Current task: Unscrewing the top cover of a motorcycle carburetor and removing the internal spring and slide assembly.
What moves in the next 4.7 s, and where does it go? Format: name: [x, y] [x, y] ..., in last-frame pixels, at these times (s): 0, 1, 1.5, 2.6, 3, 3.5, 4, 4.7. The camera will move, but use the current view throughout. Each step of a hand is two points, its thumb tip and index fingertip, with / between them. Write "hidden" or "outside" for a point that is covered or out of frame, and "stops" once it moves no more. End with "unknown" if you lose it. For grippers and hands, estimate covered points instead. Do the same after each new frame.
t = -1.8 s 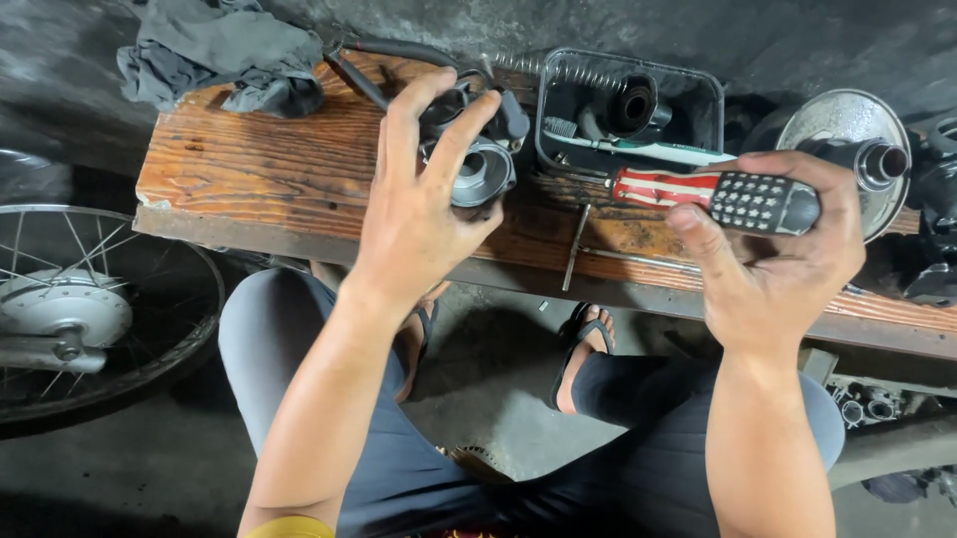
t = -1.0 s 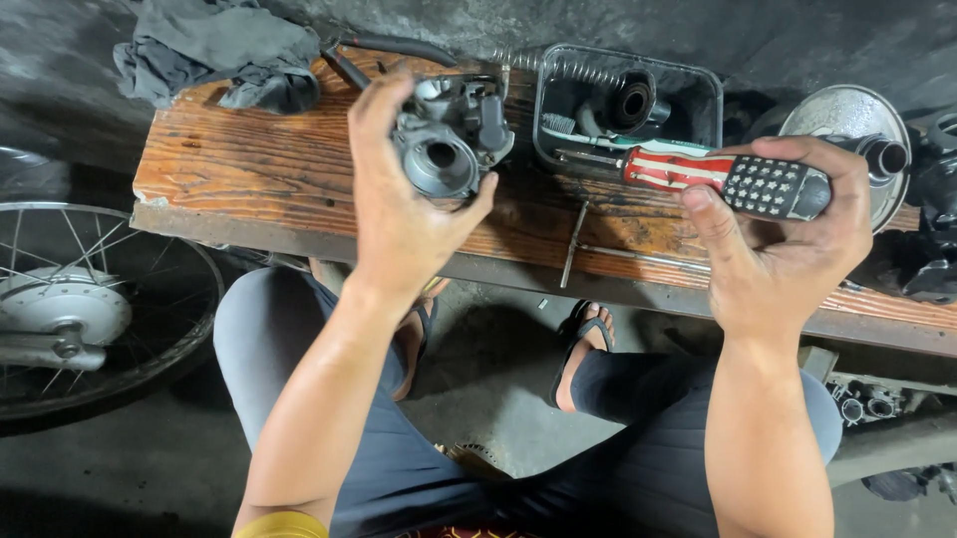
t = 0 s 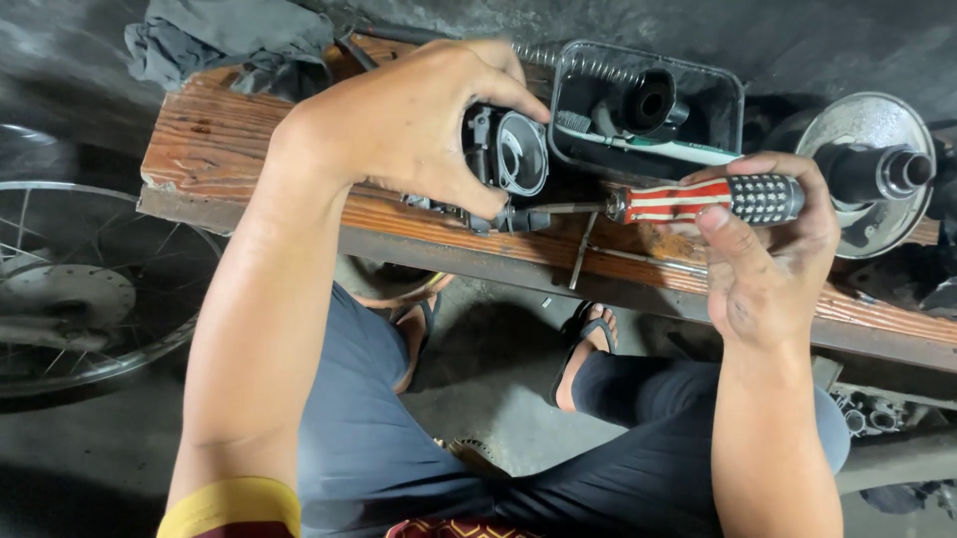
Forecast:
metal motorcycle carburetor: [493, 158] [483, 164] [484, 165] [481, 149] [484, 138] [494, 143] stops
stars-and-stripes handled screwdriver: [688, 202] [656, 210] [667, 209] [642, 182] [660, 178] stops
left hand: [486, 206]/[536, 120] [514, 240]/[516, 119] [516, 246]/[521, 123] [506, 216]/[508, 100] [517, 210]/[492, 91] [518, 211]/[523, 79] [522, 217]/[527, 85] [520, 220]/[524, 86]
right hand: [710, 221]/[750, 172] [680, 225]/[714, 185] [679, 214]/[717, 187] [714, 162]/[691, 131] [744, 167]/[726, 119] [740, 142]/[742, 83] [697, 201]/[759, 80] [693, 181]/[765, 78]

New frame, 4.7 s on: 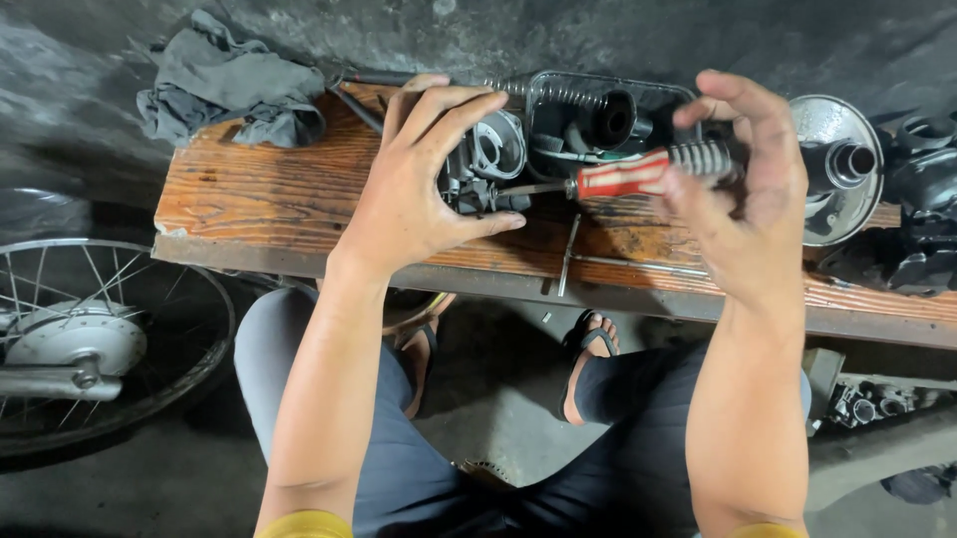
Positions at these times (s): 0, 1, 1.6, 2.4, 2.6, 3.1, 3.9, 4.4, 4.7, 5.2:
left hand: [510, 226]/[504, 104] [510, 224]/[503, 103] [512, 223]/[504, 104] [514, 228]/[485, 168] [517, 226]/[491, 182] [501, 203]/[493, 181] [501, 203]/[491, 187] [499, 196]/[491, 182] stops
right hand: [663, 177]/[714, 82] [652, 189]/[707, 87] [714, 139]/[697, 96] [722, 134]/[724, 81] [682, 190]/[727, 83] [707, 138]/[720, 87] [699, 174]/[719, 85] [691, 165]/[693, 99] [662, 204]/[701, 101] [682, 186]/[725, 77]

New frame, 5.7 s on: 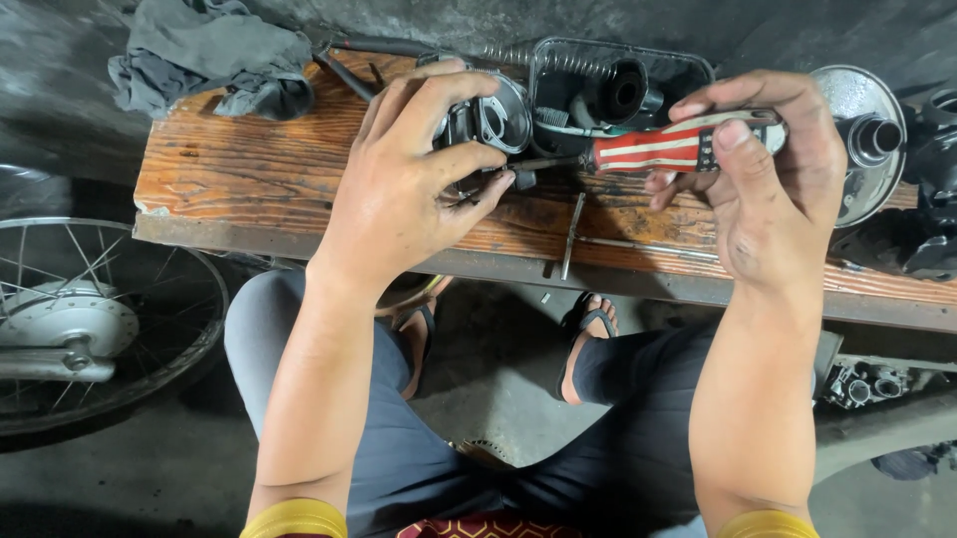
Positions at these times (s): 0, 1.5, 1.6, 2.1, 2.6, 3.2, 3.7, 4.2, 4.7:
metal motorcycle carburetor: [480, 126] [491, 133] [491, 133] [491, 133] [473, 138] [463, 143] [471, 156] [430, 124] [404, 118]
stars-and-stripes handled screwdriver: [662, 149] [768, 158] [770, 157] [695, 228] [576, 271] [557, 263] [561, 267] [651, 218] [618, 198]
left hand: [505, 173]/[493, 167] [534, 222]/[557, 177] [538, 216]/[564, 173] [507, 214]/[503, 59] [485, 202]/[485, 74] [500, 210]/[476, 89] [478, 221]/[488, 99] [484, 193]/[426, 65] [457, 180]/[389, 62]
right hand: [732, 130]/[730, 97] [865, 130]/[874, 118] [863, 131]/[872, 119] [730, 153]/[734, 141] [516, 217]/[522, 171] [517, 204]/[521, 173] [513, 208]/[518, 183] [718, 154]/[690, 104] [647, 176]/[698, 186]

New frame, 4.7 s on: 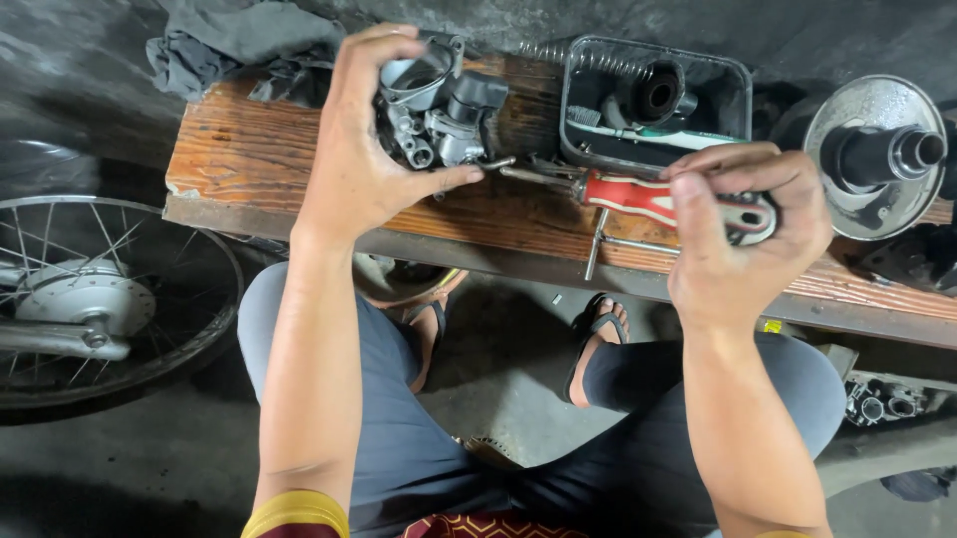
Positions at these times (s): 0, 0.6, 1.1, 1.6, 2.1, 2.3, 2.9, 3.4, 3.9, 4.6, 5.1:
metal motorcycle carburetor: [437, 108] [448, 111] [453, 109] [462, 106] [460, 109] [478, 110] [466, 110] stops
stars-and-stripes handled screwdriver: [646, 199] [617, 212] [612, 220] [616, 219] [618, 218] [591, 241] [614, 223] stops
left hand: [480, 174]/[420, 51] [486, 171]/[449, 53] [494, 150]/[431, 106] [497, 147]/[442, 104] [495, 151]/[443, 106] [499, 151]/[469, 93] [504, 148]/[449, 96] stops
right hand: [678, 177]/[730, 189] [650, 197]/[695, 216] [631, 218]/[670, 206] [649, 218]/[694, 280] [617, 238]/[673, 218] [581, 282]/[620, 226] [628, 256]/[644, 175] [614, 229]/[678, 160] [639, 222]/[669, 178] [581, 250]/[654, 182] [621, 234]/[662, 184]

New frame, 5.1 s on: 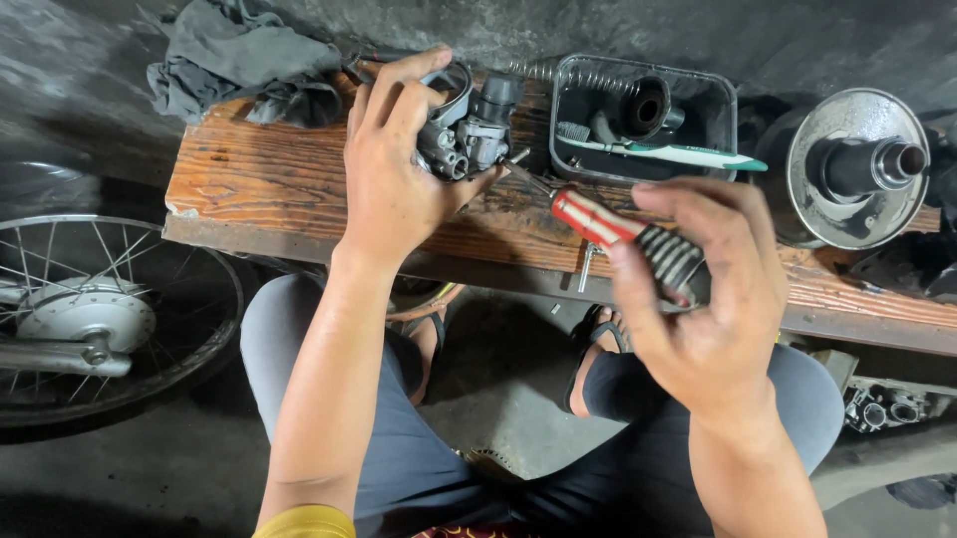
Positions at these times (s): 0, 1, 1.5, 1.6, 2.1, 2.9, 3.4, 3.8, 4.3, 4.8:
stars-and-stripes handled screwdriver: [610, 230] [616, 226] [617, 229] [615, 225] [619, 225] [623, 214] [643, 230] [564, 274] [536, 234] [625, 255]
small metal screw: hidden hidden hidden hidden hidden hidden hidden hidden [501, 155] [572, 162]
right hand: [616, 243]/[653, 194] [613, 234]/[671, 178] [619, 242]/[663, 186] [619, 246]/[653, 186] [618, 228]/[672, 174] [617, 224]/[671, 195] [663, 219]/[717, 187] [527, 205]/[527, 176] [504, 173]/[509, 155] [579, 175]/[582, 180]

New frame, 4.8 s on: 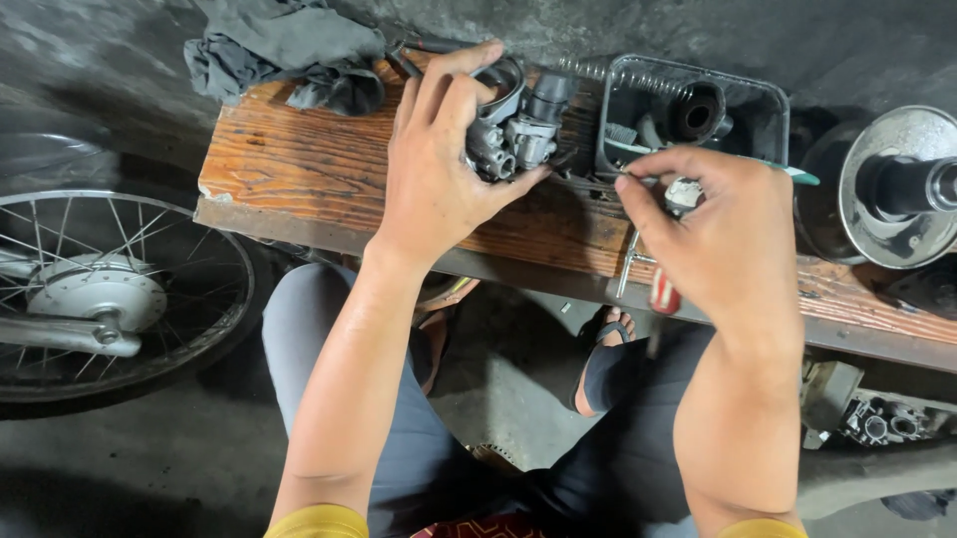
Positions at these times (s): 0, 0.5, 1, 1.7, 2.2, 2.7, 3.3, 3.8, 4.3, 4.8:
metal motorcycle carburetor: [513, 123] [513, 122] [510, 125] [502, 127] [503, 127] [502, 126] [494, 127] stops
stars-and-stripes handled screwdriver: [670, 269] [661, 284] [726, 255] [702, 221] [681, 219] [660, 220] [637, 224] [655, 211] [647, 231] [639, 225]
small metal screw: [622, 170] [603, 189] hidden hidden hidden hidden hidden hidden hidden hidden
right hand: [629, 184]/[631, 189] [617, 204]/[628, 195] [724, 238]/[778, 186] [748, 244]/[792, 252] [712, 242]/[758, 251] [655, 248]/[705, 248] [636, 254]/[670, 208] [627, 240]/[632, 200] [659, 258]/[670, 209] [649, 261]/[675, 202]

